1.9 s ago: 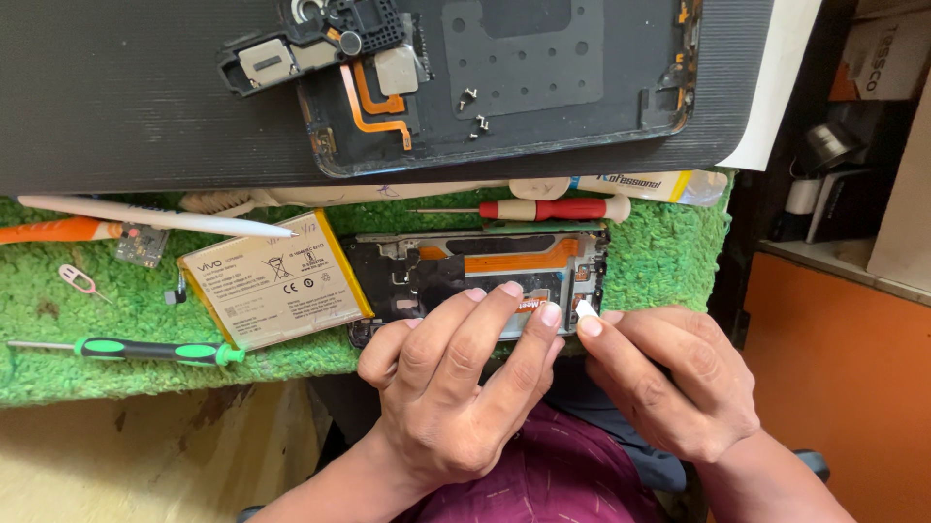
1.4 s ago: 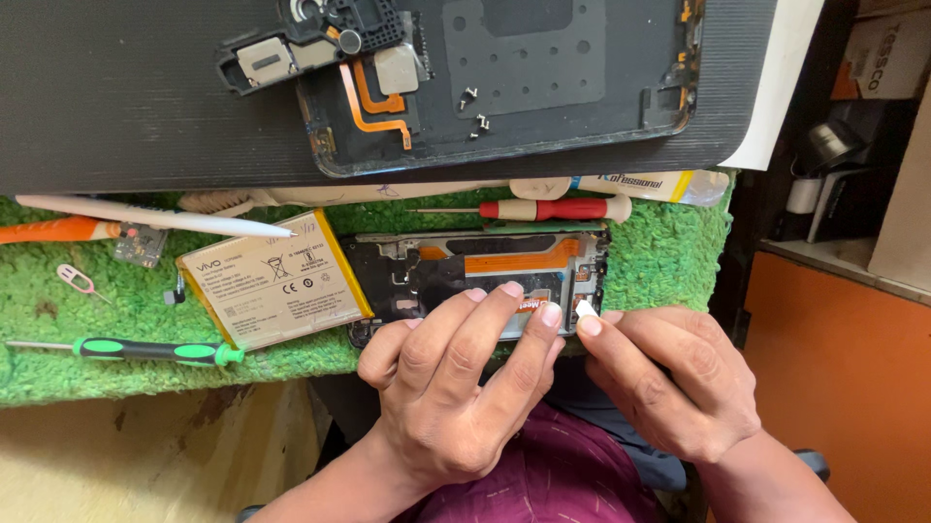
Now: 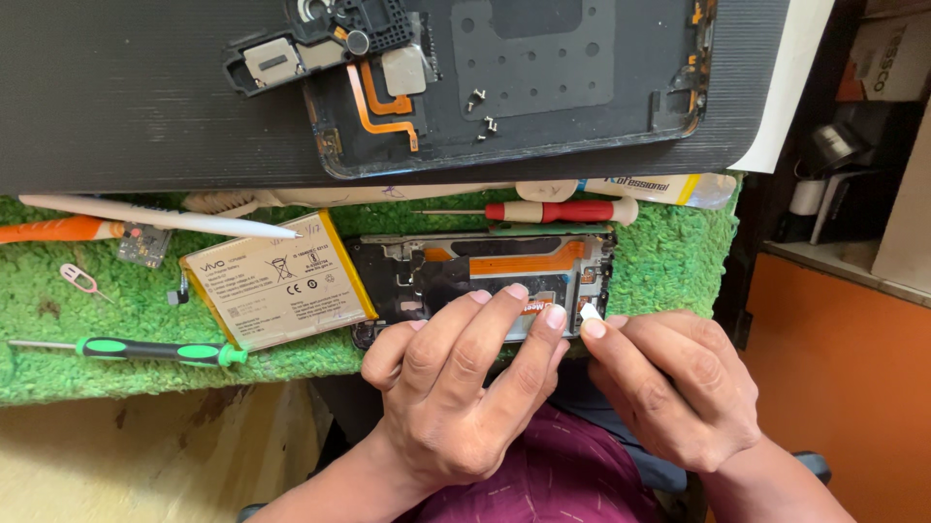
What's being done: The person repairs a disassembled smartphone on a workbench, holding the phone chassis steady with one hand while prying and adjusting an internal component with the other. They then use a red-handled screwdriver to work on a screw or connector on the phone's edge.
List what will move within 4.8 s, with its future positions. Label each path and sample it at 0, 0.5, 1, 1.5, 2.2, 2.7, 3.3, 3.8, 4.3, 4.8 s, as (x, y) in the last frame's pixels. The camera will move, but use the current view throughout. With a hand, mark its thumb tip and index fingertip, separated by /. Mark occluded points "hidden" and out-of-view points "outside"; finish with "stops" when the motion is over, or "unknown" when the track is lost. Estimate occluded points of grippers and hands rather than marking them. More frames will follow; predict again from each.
thin metal scalpel blade: (591, 312) (592, 319) (645, 306) (592, 275) (603, 271) (603, 269) (599, 276) (597, 285) stops
open smartphone chassis: (483, 291) (483, 291) (483, 280) (484, 272) (486, 259) stops
left hand: (543, 344)/(552, 311) (543, 343)/(555, 311) (554, 337)/(556, 306) (555, 328)/(552, 298) (545, 314)/(554, 290) (539, 318)/(551, 292) stops
right hand: (603, 337)/(596, 326) (600, 334)/(598, 329) (647, 308)/(673, 268) (612, 276)/(599, 251) (609, 267)/(628, 245) (607, 267)/(625, 245) (606, 268)/(626, 251) (606, 270)/(628, 259) (602, 270)/(618, 266) (604, 274)/(624, 267)

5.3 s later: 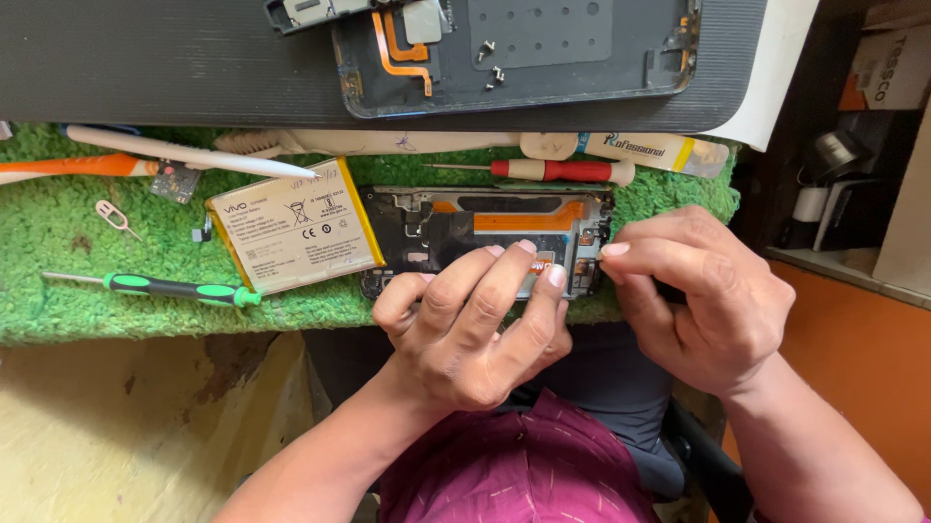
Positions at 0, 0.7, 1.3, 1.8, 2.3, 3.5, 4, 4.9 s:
thin metal scalpel blade: (598, 260) (596, 262) (599, 260) (597, 268) (599, 262) (564, 243) (552, 224) (544, 227)
left hand: (539, 298)/(552, 274) (537, 296)/(554, 275) (538, 298)/(554, 275) (539, 298)/(554, 275) (539, 296)/(555, 273) (449, 193)/(456, 144) (465, 174)/(459, 155) (452, 179)/(454, 158)
right hand: (609, 250)/(628, 238) (609, 252)/(623, 242) (614, 246)/(633, 238) (611, 255)/(628, 247) (613, 250)/(630, 242) (605, 244)/(595, 238) (594, 220)/(616, 193) (626, 223)/(636, 203)

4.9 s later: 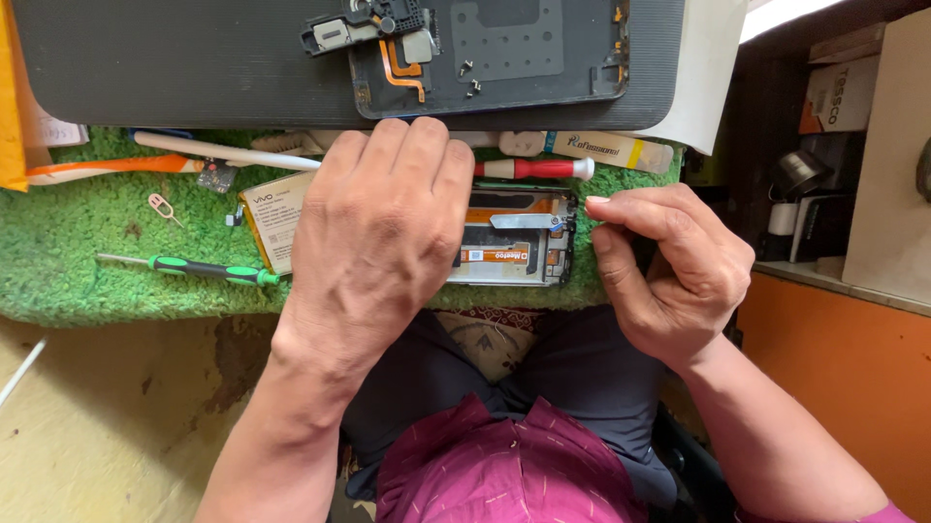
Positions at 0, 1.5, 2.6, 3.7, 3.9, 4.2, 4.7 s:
red-handled screwdriver: (527, 169) (658, 322) (657, 318) (655, 312) stops
left hand: (445, 183)/(447, 165) (549, 302)/(538, 281) (551, 302)/(542, 285) stops
right hand: (600, 223)/(606, 203) (616, 308)/(629, 298) (619, 306)/(641, 293) (621, 304)/(642, 289) stops

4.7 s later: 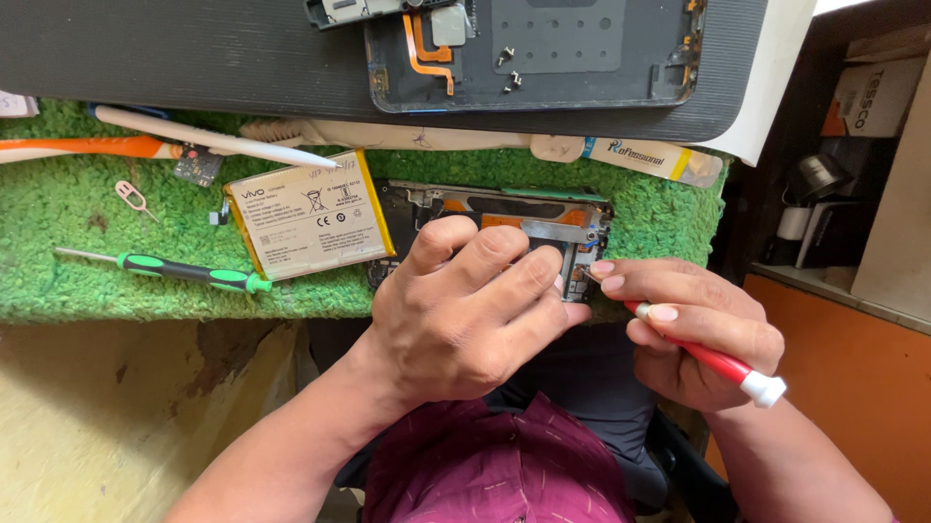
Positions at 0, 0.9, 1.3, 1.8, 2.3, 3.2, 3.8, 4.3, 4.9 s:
red-handled screwdriver: (695, 347) (693, 282) (697, 287) (697, 293) (698, 297) (696, 308) (703, 311) (709, 307) (711, 306)
left hand: (562, 313)/(563, 296) (568, 313)/(550, 299) (569, 313)/(551, 301) (569, 313)/(550, 299) (568, 313)/(554, 298) (566, 313)/(556, 302) (572, 308)/(564, 286) (579, 313)/(560, 280) (581, 315)/(563, 287)
right hand: (637, 321)/(663, 303) (640, 279)/(682, 256) (643, 281)/(691, 261) (645, 282)/(687, 263) (646, 286)/(691, 268) (642, 294)/(679, 276) (645, 300)/(676, 279) (654, 297)/(689, 277) (658, 291)/(693, 276)

